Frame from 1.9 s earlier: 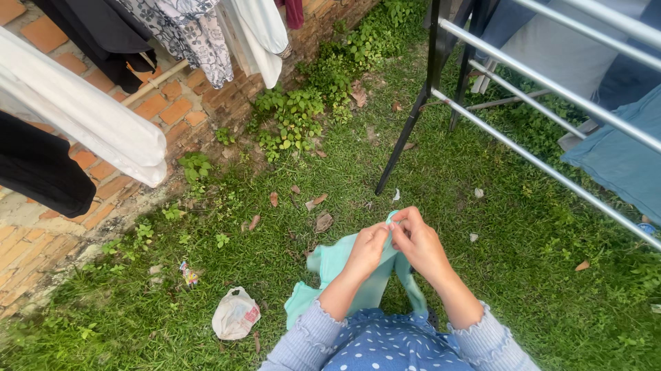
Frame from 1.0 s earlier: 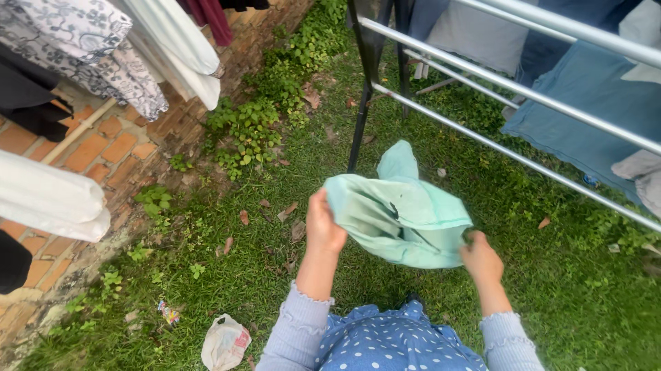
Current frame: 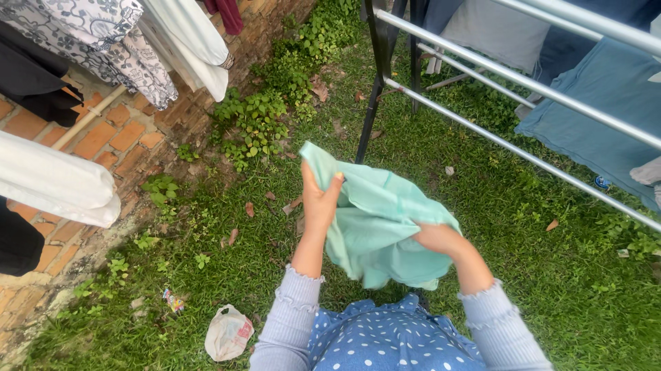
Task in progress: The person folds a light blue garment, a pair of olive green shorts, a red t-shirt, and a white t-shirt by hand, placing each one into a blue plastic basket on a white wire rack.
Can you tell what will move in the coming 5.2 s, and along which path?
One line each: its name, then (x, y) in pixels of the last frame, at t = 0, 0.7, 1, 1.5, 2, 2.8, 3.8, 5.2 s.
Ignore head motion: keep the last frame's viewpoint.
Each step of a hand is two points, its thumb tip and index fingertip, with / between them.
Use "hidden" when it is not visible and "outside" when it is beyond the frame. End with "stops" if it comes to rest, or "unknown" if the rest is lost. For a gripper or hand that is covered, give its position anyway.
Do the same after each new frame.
light mint-blue garment: (380, 225) (413, 244) (440, 220) (454, 220) (426, 210) (405, 252) (411, 245) (416, 213)
left hand: (333, 175)/(306, 154) (375, 197)/(383, 194) (354, 198)/(361, 199) (429, 260)/(428, 256) (415, 234)/(389, 202) (402, 212)/(407, 210) (399, 201)/(402, 199) (364, 188)/(379, 190)
right hand: (404, 228)/(402, 213) (460, 243)/(457, 236) (512, 188)/(516, 178) (492, 177)/(491, 174) (477, 215)/(479, 206) (428, 220)/(425, 200) (427, 219)/(425, 216) (522, 162)/(522, 161)

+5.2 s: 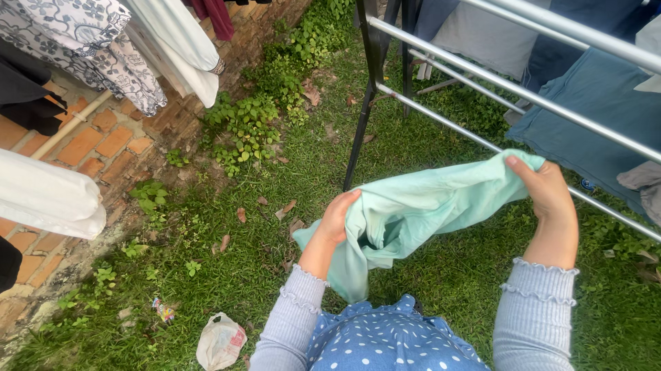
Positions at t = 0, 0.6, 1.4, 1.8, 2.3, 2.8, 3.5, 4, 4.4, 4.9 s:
light mint-blue garment: (408, 214) (365, 223) (403, 248) (372, 240) (357, 228) (382, 244) (387, 239) (391, 216) (377, 222) (411, 207)
left hand: (356, 191)/(371, 193) (346, 179)/(367, 178) (403, 225)/(394, 199) (325, 196)/(336, 189) (332, 202)/(335, 192) (371, 198)/(382, 193) (432, 269)/(442, 264) (318, 193)/(327, 201) (381, 219)/(392, 204) (360, 223)/(352, 191)
right hand: (509, 161)/(510, 161) (372, 227)/(385, 205) (393, 212)/(390, 201) (427, 213)/(414, 203) (410, 195)/(403, 192) (412, 196)/(408, 199) (386, 240)/(384, 227) (463, 203)/(460, 192) (391, 217)/(389, 187) (479, 142)/(477, 148)

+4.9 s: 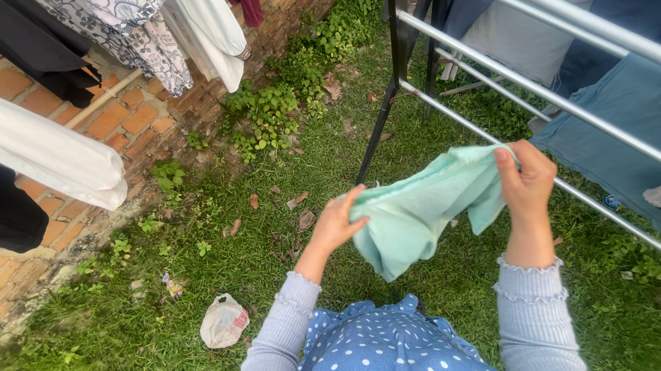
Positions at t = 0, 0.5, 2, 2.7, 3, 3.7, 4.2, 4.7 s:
light mint-blue garment: (421, 206) (418, 212) (441, 244) (526, 365) outside outside outside hidden
left hand: (368, 219)/(362, 188) (315, 174)/(308, 166) (401, 180)/(414, 172) (434, 361)/(466, 363) (556, 309)/(575, 333) outside outside outside
right hand: (495, 145)/(493, 150) (498, 192)/(496, 185) (441, 233)/(443, 224) (602, 277)/(606, 277) outside/(580, 354) outside outside unknown

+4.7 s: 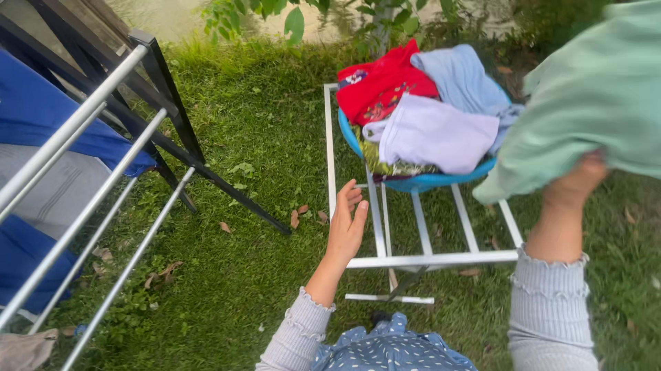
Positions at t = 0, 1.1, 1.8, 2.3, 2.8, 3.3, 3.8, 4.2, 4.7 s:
light mint-blue garment: (589, 103) (421, 124) hidden hidden hidden hidden hidden hidden hidden
left hand: (364, 202)/(352, 180) (360, 215)/(331, 191) outside outside outside outside outside outside outside
right hand: (564, 130)/(586, 105) (352, 214)/(335, 188) outside outside outside outside outside outside outside

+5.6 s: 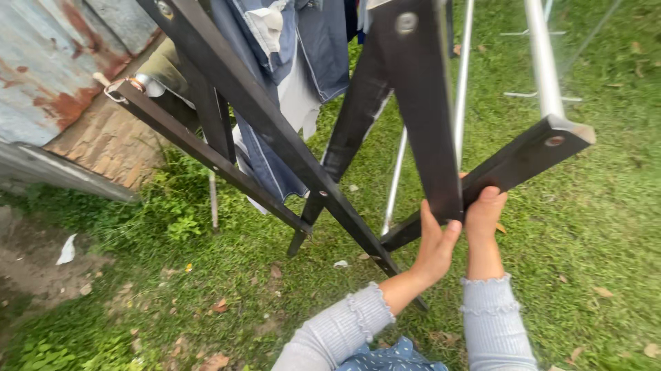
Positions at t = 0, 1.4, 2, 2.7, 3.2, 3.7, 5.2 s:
olive green shorts: (165, 72) (165, 72) (165, 72) (165, 72) (165, 72) (325, 40) (291, 40)
left hand: (458, 222)/(435, 191) (349, 197)/(345, 182) (387, 146)/(385, 131) (437, 213)/(451, 190) (342, 169)/(344, 162) (361, 82)/(374, 71) (349, 138)/(356, 137)
right hand: (494, 192)/(481, 172) (364, 184)/(372, 156) (412, 182)/(442, 171) (438, 183)/(451, 187) (448, 208)/(466, 215) (375, 172)/(381, 165) (359, 130)/(389, 134)

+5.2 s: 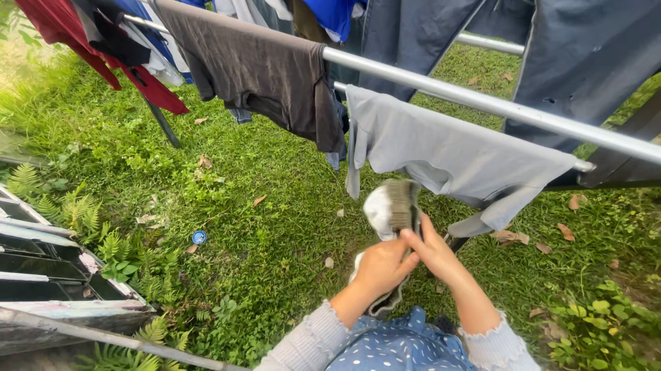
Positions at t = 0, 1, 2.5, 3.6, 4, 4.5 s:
olive green shorts: (390, 222) (404, 251) (357, 208) (370, 197) (350, 214) (353, 183)
left hand: (409, 249)/(399, 243) (375, 227)/(387, 223) (417, 241)/(413, 245) (338, 188)/(343, 183) (298, 174)/(295, 170) (280, 179)/(290, 178)
right hand: (407, 234)/(413, 211) (424, 213)/(420, 210) (357, 233)/(358, 200) (388, 209)/(386, 197) (386, 247)/(375, 240) (450, 223)/(434, 216)

